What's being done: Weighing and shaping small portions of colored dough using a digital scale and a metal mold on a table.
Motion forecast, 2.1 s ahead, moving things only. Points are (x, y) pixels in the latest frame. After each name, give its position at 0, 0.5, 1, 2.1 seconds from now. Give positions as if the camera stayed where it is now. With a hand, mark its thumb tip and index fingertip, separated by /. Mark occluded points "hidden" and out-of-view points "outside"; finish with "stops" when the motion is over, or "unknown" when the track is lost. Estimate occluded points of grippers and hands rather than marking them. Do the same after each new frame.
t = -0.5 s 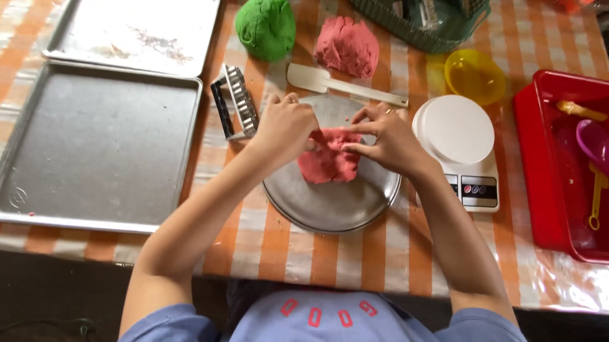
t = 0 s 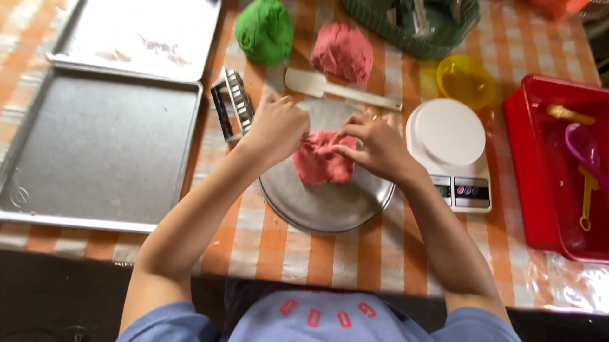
left hand: (296, 140)/(297, 137) (293, 141)/(295, 139) (311, 157)/(306, 145) (262, 63)/(260, 51)
right hand: (334, 148)/(338, 142) (313, 147)/(319, 144) (343, 154)/(348, 151) (297, 136)/(293, 129)

